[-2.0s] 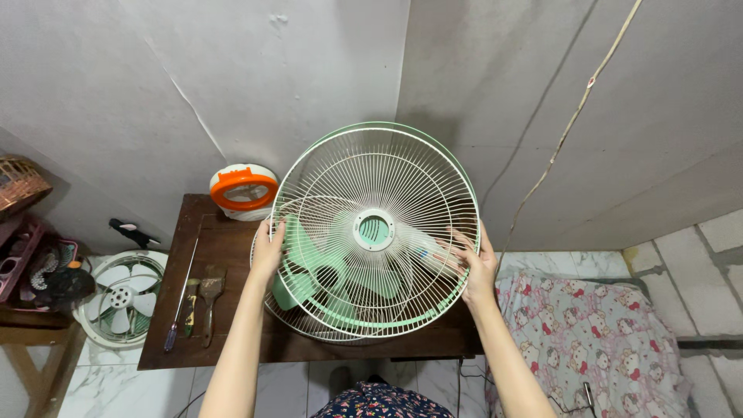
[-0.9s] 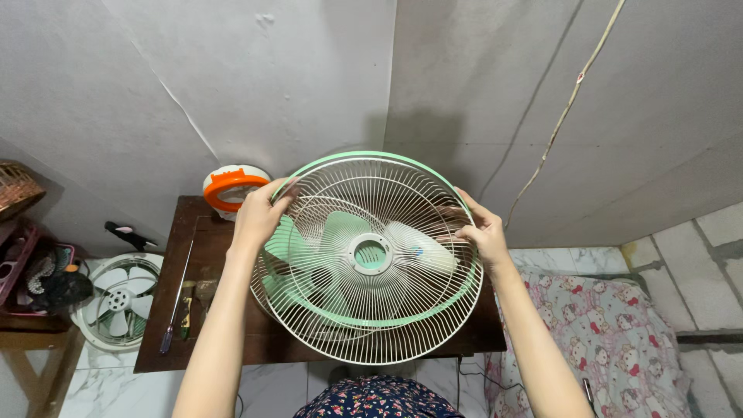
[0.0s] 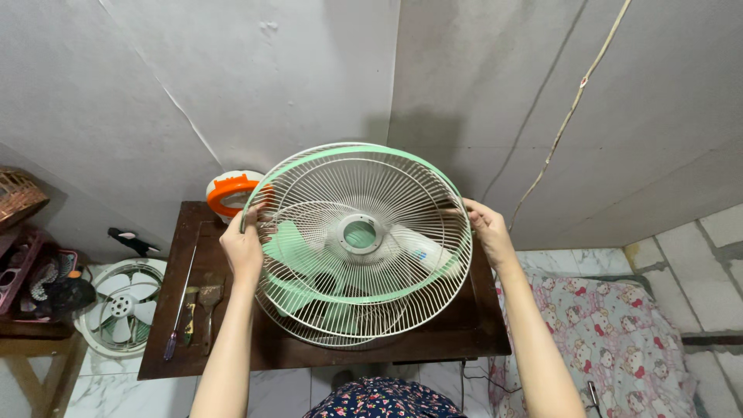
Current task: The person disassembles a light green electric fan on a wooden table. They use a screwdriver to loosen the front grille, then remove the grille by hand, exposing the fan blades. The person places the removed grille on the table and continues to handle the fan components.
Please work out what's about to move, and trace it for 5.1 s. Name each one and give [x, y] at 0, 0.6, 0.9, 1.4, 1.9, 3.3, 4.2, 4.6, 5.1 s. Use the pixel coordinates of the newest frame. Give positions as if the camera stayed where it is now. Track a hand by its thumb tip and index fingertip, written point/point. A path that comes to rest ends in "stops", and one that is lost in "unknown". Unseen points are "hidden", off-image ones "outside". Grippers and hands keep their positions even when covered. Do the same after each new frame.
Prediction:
white wire fan grille with green rim: [361, 238] [350, 200] [382, 172] [451, 134] [440, 129] [385, 171] [378, 187] stops
left hand: [253, 207]/[258, 202] [235, 214]/[248, 214] [262, 182]/[273, 181] [327, 123]/[338, 119] [334, 126]/[338, 122] [308, 189]/[309, 180] [307, 205]/[304, 198] [307, 206]/[302, 199] [309, 204]/[302, 193]
right hand: [471, 213]/[455, 199] [444, 249]/[452, 216] [479, 223]/[487, 203] [536, 217]/[540, 212] [523, 198]/[535, 188] [451, 194]/[466, 190] [443, 202]/[447, 202] [441, 204]/[445, 201] [440, 198]/[452, 190]

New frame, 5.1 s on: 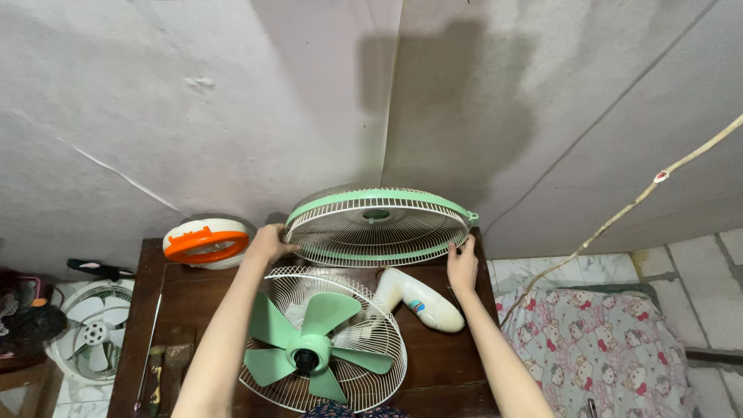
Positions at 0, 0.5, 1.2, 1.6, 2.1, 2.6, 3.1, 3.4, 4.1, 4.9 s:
white wire fan grille with green rim: [376, 226] [380, 222] [386, 222] [394, 216] stops
left hand: [297, 250]/[289, 233] [303, 245]/[285, 216] [304, 237]/[288, 219] [294, 243]/[282, 224] [264, 295]/[251, 260] [256, 361]/[233, 326] outside/[228, 400] outside outside outside
right hand: [451, 243]/[465, 232] [452, 240]/[475, 221] [455, 244]/[485, 214] [452, 250]/[476, 220] [407, 301]/[415, 265] [363, 356]/[371, 315] [375, 414]/[374, 373] outside/[379, 400] outside outside/[186, 414]

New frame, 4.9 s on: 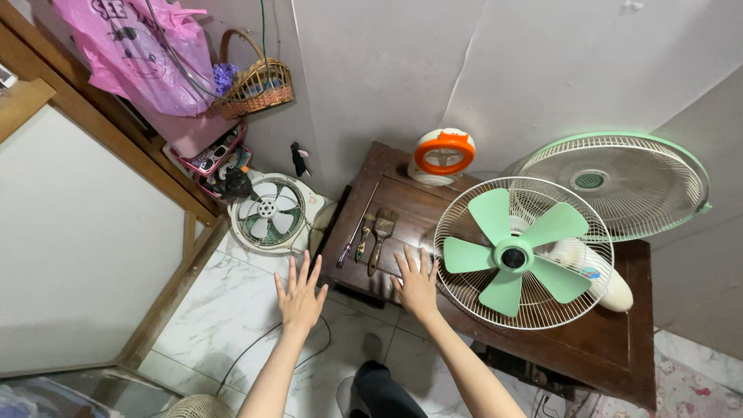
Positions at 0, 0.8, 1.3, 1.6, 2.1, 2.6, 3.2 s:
small brush with yellow-green handle: [365, 237] [365, 237] [364, 231] [369, 232] [397, 254] [467, 281] [548, 281]
left hand: [325, 287]/[318, 256] [339, 263]/[335, 238] [341, 261]/[335, 239] [339, 262]/[334, 239] [340, 271]/[337, 246] [365, 285]/[364, 255] [420, 280]/[425, 247]
right hand: [392, 278]/[397, 253] [369, 246]/[359, 232] [366, 245]/[361, 240] [373, 243]/[366, 234] [395, 258]/[397, 248] [463, 286]/[470, 279] [547, 289]/[555, 279]

